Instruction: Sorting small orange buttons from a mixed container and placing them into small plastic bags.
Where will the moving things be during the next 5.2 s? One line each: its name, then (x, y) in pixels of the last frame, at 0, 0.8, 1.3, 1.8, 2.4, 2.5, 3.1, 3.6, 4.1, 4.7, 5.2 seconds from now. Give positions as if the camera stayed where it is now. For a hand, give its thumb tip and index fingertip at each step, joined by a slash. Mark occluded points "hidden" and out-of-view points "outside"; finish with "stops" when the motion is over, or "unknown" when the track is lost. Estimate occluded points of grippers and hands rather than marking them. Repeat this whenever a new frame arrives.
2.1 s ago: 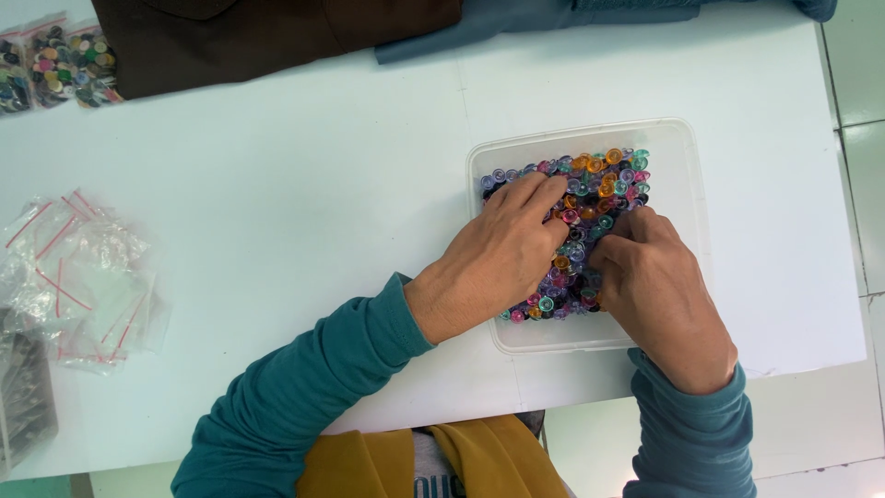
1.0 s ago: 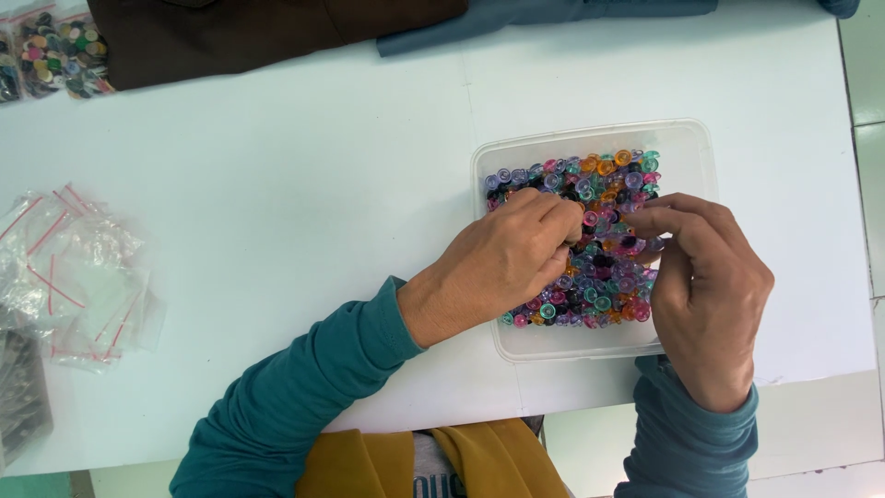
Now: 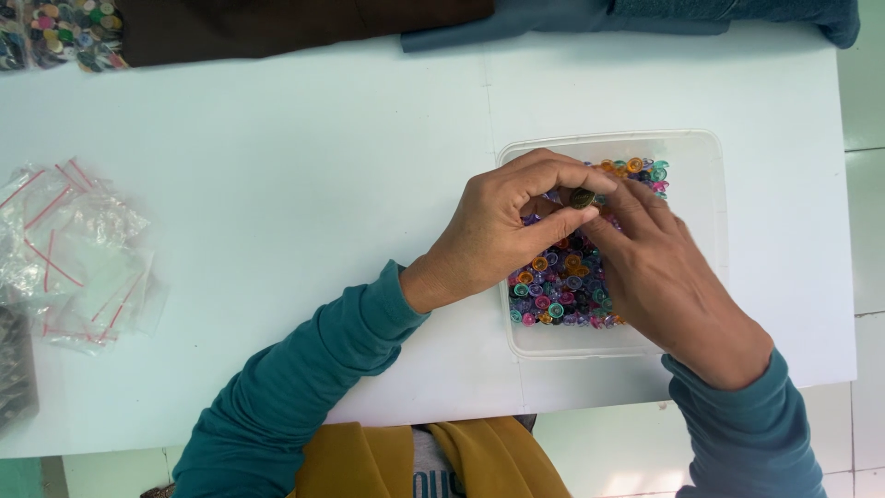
right hand: (619, 240)/(571, 210) (665, 304)/(592, 283) (633, 248)/(588, 214) (645, 287)/(578, 263) (629, 209)/(606, 189) (642, 192)/(618, 170) (631, 193)/(618, 192) (607, 198)/(581, 161) (602, 196)/(606, 189) (574, 213)/(577, 210) (569, 226)/(575, 214)

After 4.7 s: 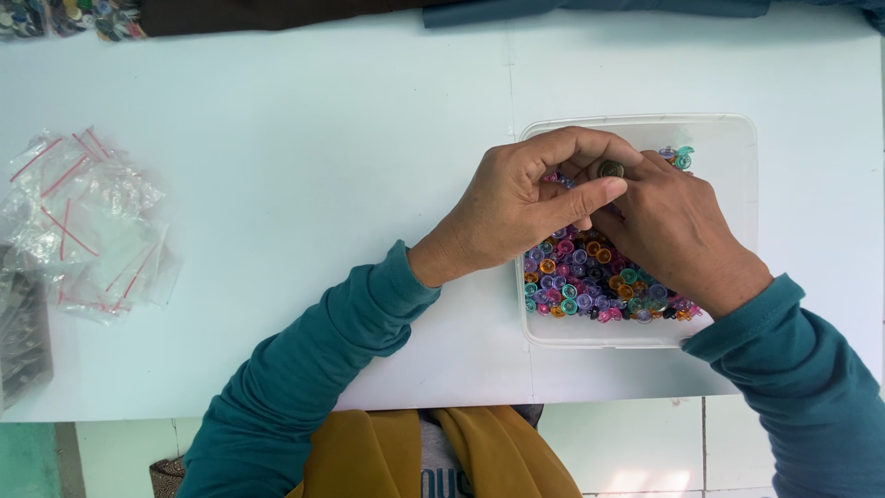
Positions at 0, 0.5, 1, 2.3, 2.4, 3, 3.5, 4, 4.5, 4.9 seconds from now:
round bronze metal button: (610, 170) (608, 172) (495, 218) (337, 193) stops
dark bronze metal button: hidden hidden (628, 250) (364, 190) stops
left hand: (614, 190)/(633, 162) (613, 192)/(631, 167) (490, 241)/(507, 212) (340, 211)/(326, 180) (338, 209)/(325, 178) (449, 226)/(463, 221) (546, 179)/(578, 169) (533, 181)/(555, 197) (560, 200)/(567, 222) (561, 192)/(580, 196)
right hand: (595, 200)/(599, 196) (590, 212)/(596, 200) (608, 275)/(613, 239) (360, 210)/(329, 187) (360, 214)/(329, 193) (528, 291)/(494, 285) (564, 256)/(541, 203) (630, 276)/(600, 264) (653, 265)/(613, 250) (663, 253)/(620, 224)

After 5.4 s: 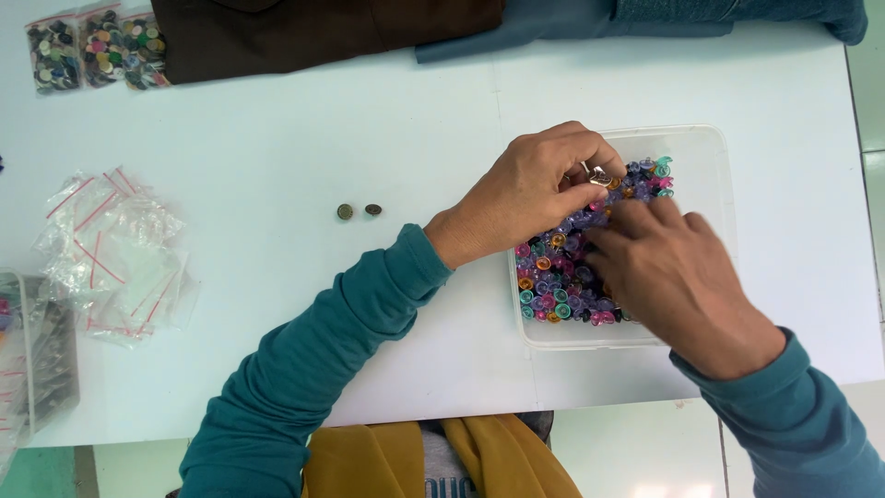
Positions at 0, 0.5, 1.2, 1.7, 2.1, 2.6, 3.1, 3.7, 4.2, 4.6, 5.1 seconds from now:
dark metal shank button: (599, 177) (598, 163) (599, 164) (593, 161) (589, 161) (595, 187) hidden hidden hidden hidden (421, 312)
dark metal shank button: hidden hidden hidden hidden (619, 200) (627, 199) (619, 204) (611, 200) (614, 192) (584, 194) (380, 293)
left hand: (600, 192)/(617, 176) (597, 173)/(621, 155) (597, 176)/(620, 158) (594, 174)/(613, 157) (591, 174)/(607, 155) (600, 212)/(618, 192) (604, 206)/(606, 198) (598, 208)/(582, 201) (600, 198)/(585, 194) (567, 209)/(546, 208) (357, 305)/(353, 302)
right hand: (592, 259)/(594, 233) (568, 238)/(558, 211) (577, 232)/(554, 205) (594, 229)/(592, 212) (616, 211)/(617, 186) (636, 204)/(613, 194) (630, 208)/(601, 195) (613, 214)/(604, 194) (576, 220)/(580, 218) (597, 198)/(602, 186) (421, 325)/(425, 310)

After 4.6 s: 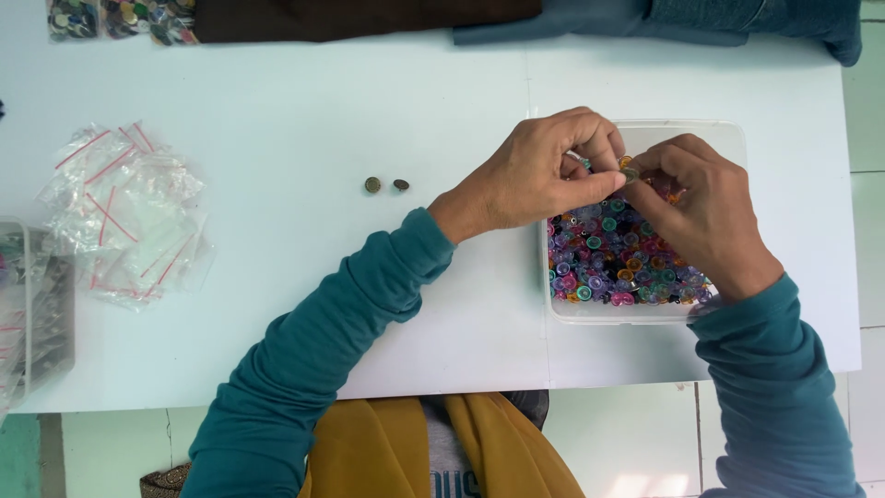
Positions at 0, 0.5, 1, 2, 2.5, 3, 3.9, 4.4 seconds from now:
dark metal shank button: hidden (464, 278) (402, 220) (393, 216) stops
dark metal shank button: (629, 173) (416, 261) (366, 216) (372, 211) stops
left hand: (617, 183)/(598, 181) (400, 269)/(395, 266) (351, 223)/(344, 224) (487, 238)/(495, 228) (570, 188)/(584, 205) (586, 185)/(583, 187) (591, 192)/(622, 185) (622, 205)/(640, 179)
right hand: (629, 183)/(633, 173) (468, 287)/(473, 273) (406, 217)/(410, 218) (548, 260)/(545, 240) (626, 211)/(621, 208) (613, 217)/(617, 205) (646, 196)/(655, 178) (647, 194)/(654, 159)

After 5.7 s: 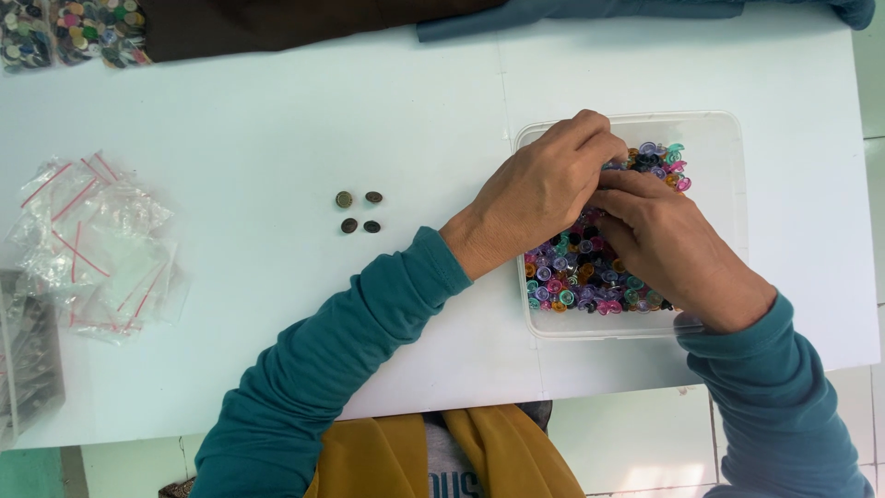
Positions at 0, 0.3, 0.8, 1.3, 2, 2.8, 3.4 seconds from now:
left hand: (585, 162)/(613, 166) (589, 162)/(610, 173) (600, 164)/(616, 168) (601, 166)/(622, 172) (598, 164)/(621, 174) (599, 168)/(615, 183) (574, 199)/(577, 220)
right hand: (608, 222)/(579, 201) (587, 217)/(575, 212) (586, 202)/(586, 195) (608, 206)/(602, 203) (570, 216)/(581, 227) (608, 210)/(610, 213) (651, 181)/(629, 168)

